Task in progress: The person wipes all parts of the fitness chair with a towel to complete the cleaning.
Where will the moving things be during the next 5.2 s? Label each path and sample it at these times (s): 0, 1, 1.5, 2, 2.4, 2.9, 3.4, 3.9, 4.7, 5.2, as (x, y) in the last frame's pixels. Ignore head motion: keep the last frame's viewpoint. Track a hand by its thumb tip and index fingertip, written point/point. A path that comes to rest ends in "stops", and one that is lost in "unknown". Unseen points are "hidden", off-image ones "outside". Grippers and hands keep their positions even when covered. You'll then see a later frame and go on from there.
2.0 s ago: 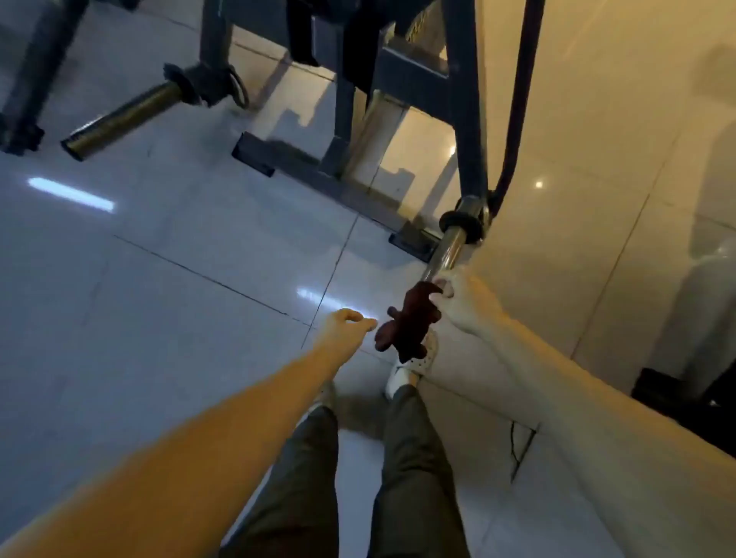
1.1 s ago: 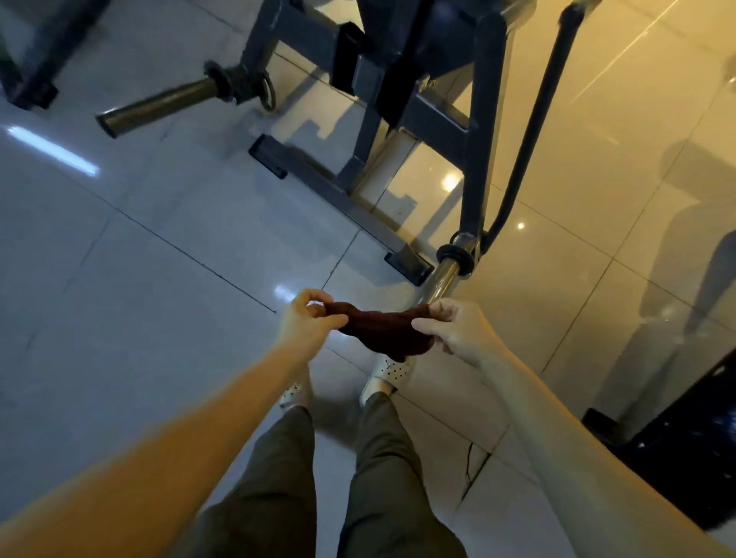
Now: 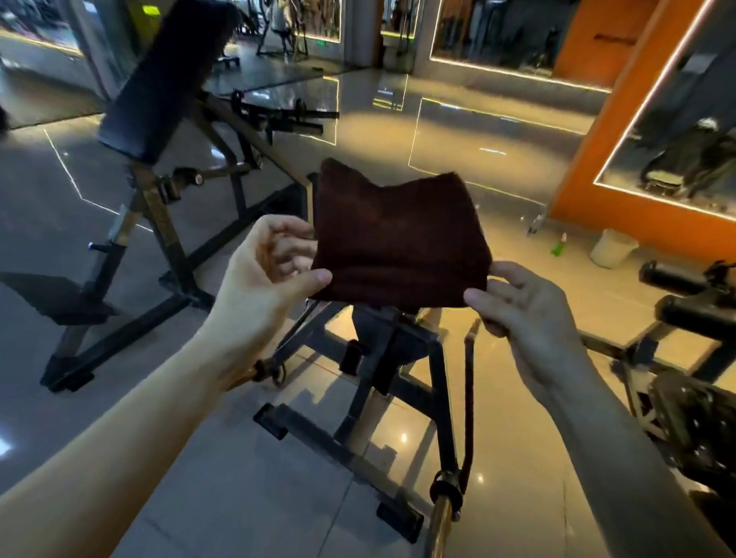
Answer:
dark red towel: (399, 244) (410, 313) (403, 336) (402, 355) (457, 381) (485, 358) (469, 346) (399, 303) (414, 289) (442, 283)
left hand: (322, 282)/(312, 241) (327, 274)/(341, 262) (328, 283)/(331, 278) (428, 288)/(441, 263) (413, 336)/(409, 364) (454, 355)/(437, 330) (447, 344)/(451, 329) (391, 283)/(391, 289) (405, 281)/(403, 271) (443, 290)/(442, 273)

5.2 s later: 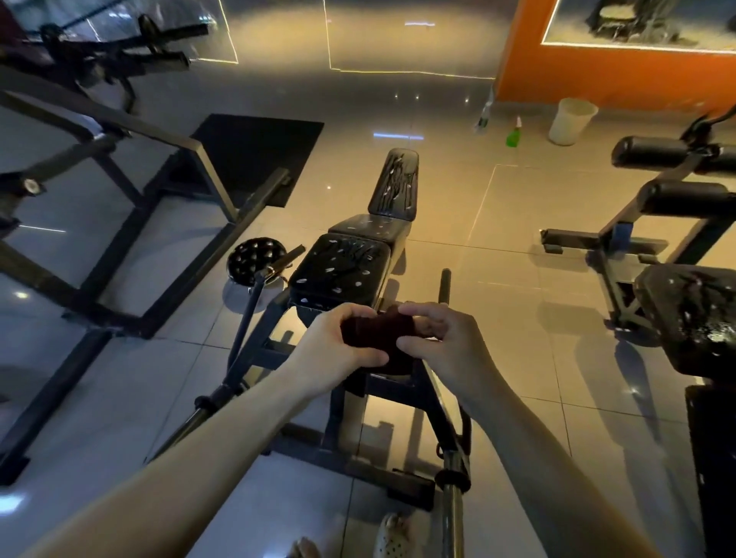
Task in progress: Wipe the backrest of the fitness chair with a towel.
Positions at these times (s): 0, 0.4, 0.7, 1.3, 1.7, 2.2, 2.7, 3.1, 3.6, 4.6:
dark red towel: (381, 338) (387, 329) (386, 320) (374, 306) (411, 308) (392, 302) (382, 305) (379, 311) (384, 300) (393, 272)
left hand: (384, 355)/(378, 316) (384, 332)/(381, 321) (378, 324)/(381, 317) (367, 315)/(368, 313) (364, 305)/(359, 298) stops
right hand: (397, 337)/(397, 308) (403, 326)/(403, 317) (403, 309)/(398, 305) (381, 292)/(382, 287) (415, 294)/(411, 288) (392, 285)/(389, 281) (384, 289)/(385, 286) (377, 300)/(375, 297) (383, 286)/(386, 283) (391, 259)/(391, 256)

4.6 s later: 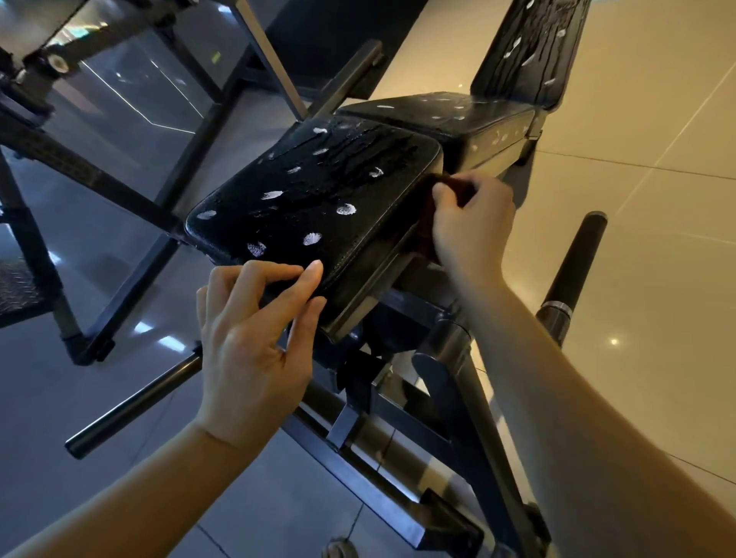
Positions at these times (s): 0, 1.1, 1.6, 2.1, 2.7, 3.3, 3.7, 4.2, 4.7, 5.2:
dark red towel: (437, 213) (416, 236) (445, 198) (440, 202) (444, 184) (439, 195) (437, 235) (438, 212) (446, 201) (406, 287)
right hand: (437, 180)/(441, 172) (420, 201)/(420, 191) (450, 163)/(452, 157) (443, 173)/(447, 165) (455, 153)/(463, 143) (444, 175)/(454, 161) (452, 202)/(456, 187) (444, 182)/(439, 176) (462, 161)/(461, 157) (418, 251)/(425, 249)

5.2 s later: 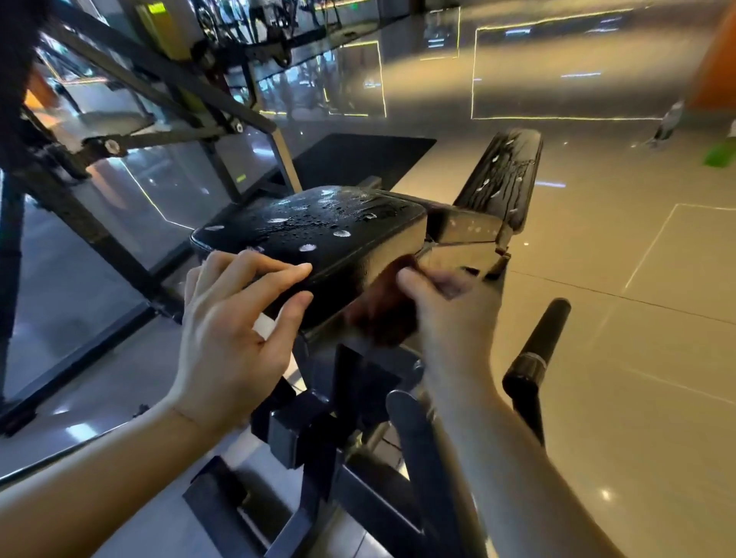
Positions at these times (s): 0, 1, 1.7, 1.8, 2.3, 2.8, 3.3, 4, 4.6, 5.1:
dark red towel: (388, 303) (269, 347) (244, 350) (235, 349) (190, 296) (240, 330) (221, 308) (243, 320) (183, 287) (189, 282)
left hand: (304, 290)/(304, 265) (159, 276)/(175, 241) (180, 266)/(204, 238) (178, 265)/(203, 242) (176, 240)/(209, 236) (187, 240)/(212, 233) (189, 239)/(213, 233) (191, 243)/(213, 234) (192, 243)/(214, 236) (196, 244)/(209, 240)
right hand: (401, 269)/(408, 265) (293, 313)/(283, 299) (251, 310)/(270, 306) (249, 303)/(263, 305) (202, 273)/(214, 275) (252, 304)/(262, 304) (232, 288)/(242, 289) (249, 301)/(258, 305) (197, 273)/(201, 276) (193, 265)/(208, 265)

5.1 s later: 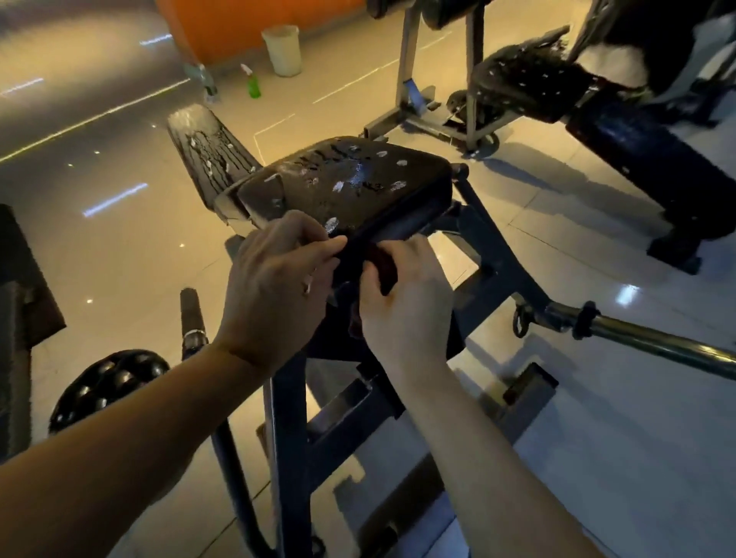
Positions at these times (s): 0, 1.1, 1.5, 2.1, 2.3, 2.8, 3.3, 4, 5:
dark red towel: (374, 278) (409, 246) (388, 258) (460, 206) (377, 267) (447, 207) (404, 245) (468, 201) (396, 257)
right hand: (369, 257)/(373, 246) (399, 235)/(403, 223) (380, 248)/(384, 237) (450, 198)/(456, 187) (370, 261)/(373, 250) (435, 202)/(441, 189) (391, 235)/(392, 227) (457, 191)/(464, 184) (383, 253)/(393, 237)

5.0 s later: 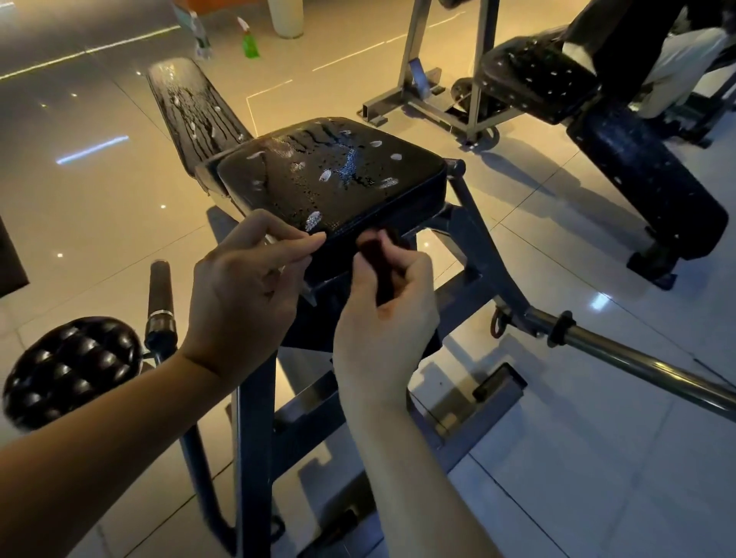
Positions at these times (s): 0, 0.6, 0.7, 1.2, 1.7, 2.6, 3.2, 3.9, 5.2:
dark red towel: (378, 262) (422, 218) (392, 235) (454, 202) (409, 273) (318, 280) (311, 266) (202, 308) (205, 223)
left hand: (302, 256)/(316, 235) (300, 253)/(315, 232) (299, 255)/(311, 231) (300, 256)/(311, 235) (276, 252)/(307, 236) (252, 250)/(284, 245) (244, 248)/(279, 245) (143, 177)/(158, 179) (222, 166)/(238, 161)
right hand: (365, 256)/(377, 241) (404, 228)/(413, 224) (371, 261)/(377, 256) (459, 201)/(477, 195) (443, 247)/(453, 239) (326, 270)/(334, 257) (325, 260)/(335, 253) (239, 299)/(247, 288) (217, 215)/(230, 212)

